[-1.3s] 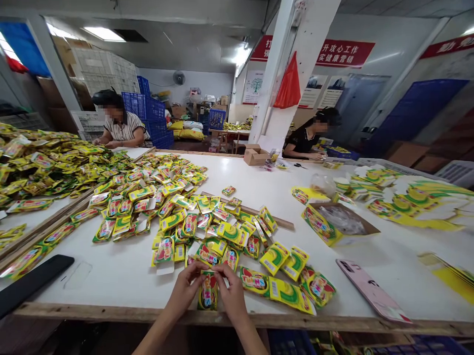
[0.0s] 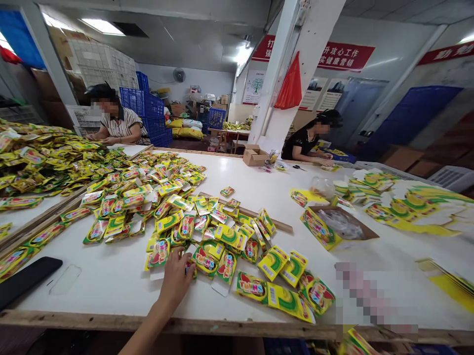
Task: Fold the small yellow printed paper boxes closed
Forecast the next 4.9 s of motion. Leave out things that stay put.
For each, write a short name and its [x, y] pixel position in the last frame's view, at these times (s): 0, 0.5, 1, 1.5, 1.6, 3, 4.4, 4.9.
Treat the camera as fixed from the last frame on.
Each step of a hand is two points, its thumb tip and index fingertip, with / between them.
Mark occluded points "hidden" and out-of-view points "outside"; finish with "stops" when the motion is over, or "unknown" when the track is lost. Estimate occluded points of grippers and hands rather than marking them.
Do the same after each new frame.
small yellow printed paper box: [188, 259] [205, 281] [201, 300] [199, 300] [198, 300] [196, 303] hidden hidden
small yellow printed paper box: [159, 253] [159, 253] [159, 253] [159, 253] [159, 253] [159, 253] [159, 255] [174, 278]
left hand: [191, 262]/[193, 255] [195, 279]/[199, 277] [198, 287]/[200, 284] [196, 287]/[195, 269] [196, 286]/[198, 278] [195, 286]/[196, 280] [159, 264]/[152, 253] [170, 271]/[179, 270]

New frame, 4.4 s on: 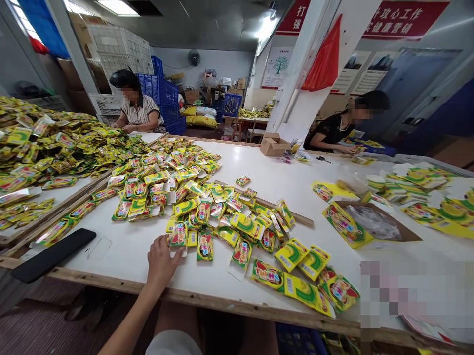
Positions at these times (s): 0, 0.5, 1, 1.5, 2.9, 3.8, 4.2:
small yellow printed paper box: [179, 236] [195, 258] [215, 278] [217, 279] [349, 336] hidden hidden
small yellow printed paper box: hidden [181, 245] [181, 245] [181, 245] [183, 253] [219, 282] [220, 283]
left hand: [179, 244]/[172, 234] [190, 252]/[198, 251] [211, 269]/[211, 256] [213, 265]/[216, 256] [179, 251]/[178, 242] [216, 264]/[216, 254] [219, 265]/[220, 262]

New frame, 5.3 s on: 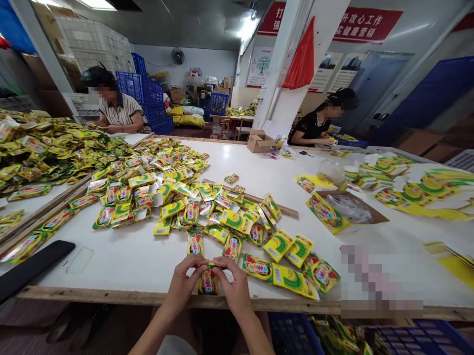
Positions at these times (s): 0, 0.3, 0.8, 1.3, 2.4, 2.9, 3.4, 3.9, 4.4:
small yellow printed paper box: [208, 280] [239, 283] hidden hidden hidden hidden hidden hidden hidden
small yellow printed paper box: [233, 247] [233, 247] [236, 250] [231, 270] [211, 276] [211, 276] [262, 276] hidden hidden
small yellow printed paper box: [196, 244] [196, 244] [196, 244] [196, 244] [196, 244] [196, 244] [197, 242] [191, 255] [207, 273]
left hand: [206, 265]/[209, 263] [205, 268]/[204, 251] [233, 260]/[226, 242] [217, 262]/[218, 248] [209, 261]/[211, 258] [208, 262]/[211, 261] [204, 255]/[205, 243] [191, 263]/[189, 253] [200, 264]/[199, 248]
right hand: [216, 266]/[213, 264] [254, 277]/[250, 271] [330, 323]/[325, 314] [231, 264]/[231, 253] [219, 259]/[216, 260] [218, 262]/[216, 261] [275, 280]/[275, 270] [264, 284]/[265, 280] [215, 266]/[216, 252]

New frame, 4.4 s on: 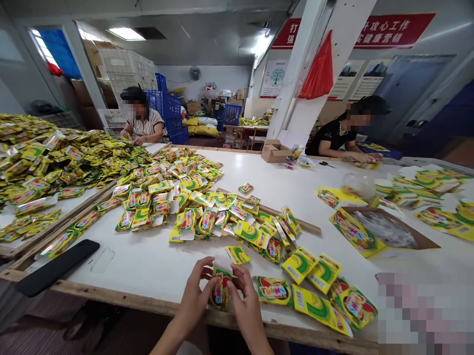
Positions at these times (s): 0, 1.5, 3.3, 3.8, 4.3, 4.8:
small yellow printed paper box: [187, 221] [187, 221] [200, 245] [219, 282] [217, 289] [217, 292]
left hand: [215, 277]/[214, 260] [220, 272]/[223, 271] [191, 252]/[187, 234] [218, 272]/[212, 259] [215, 276]/[215, 264] [218, 276]/[220, 273]
right hand: [230, 281]/[231, 266] [226, 276]/[224, 270] [261, 291]/[257, 284] [227, 277]/[233, 269] [226, 269]/[224, 274] [225, 276]/[223, 276]

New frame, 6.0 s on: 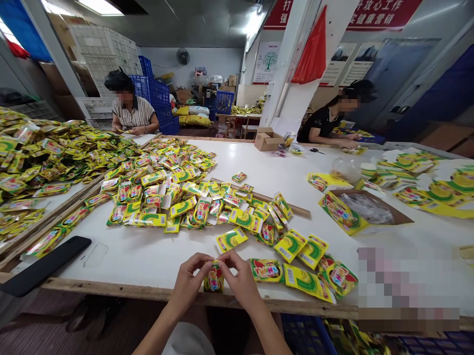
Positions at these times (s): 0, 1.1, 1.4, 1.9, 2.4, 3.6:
small yellow printed paper box: [201, 211] [201, 211] [201, 211] [201, 211] [203, 211] [218, 275]
left hand: [212, 263]/[214, 262] [212, 265]/[214, 265] [207, 271]/[215, 267] [214, 269]/[214, 267] [209, 219]/[199, 203] [213, 258]/[214, 252]
right hand: [219, 260]/[217, 263] [220, 265]/[217, 265] [220, 267]/[217, 267] [221, 271]/[218, 271] unknown

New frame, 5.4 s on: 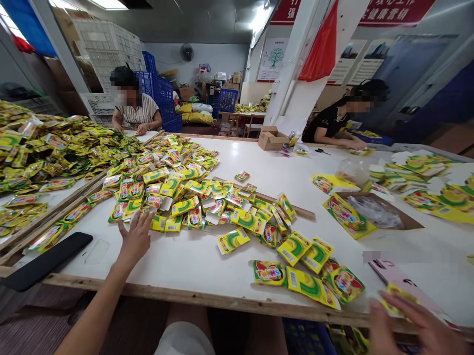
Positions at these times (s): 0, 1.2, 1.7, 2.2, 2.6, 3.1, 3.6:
small yellow printed paper box: [398, 299] [368, 269] hidden hidden hidden hidden hidden
small yellow printed paper box: [151, 222] [175, 259] [210, 263] [220, 281] [219, 277] stops
left hand: [146, 231]/[154, 213] [176, 264]/[172, 253] [209, 260]/[204, 242] [218, 263]/[214, 257] [215, 259]/[218, 254] [218, 258]/[220, 258] [217, 254]/[218, 255]
right hand: [376, 299]/[382, 290] [375, 275]/[376, 262] outside/[436, 344] [231, 269]/[229, 256] [227, 258]/[225, 259] [226, 258]/[223, 259] [224, 253]/[223, 256]

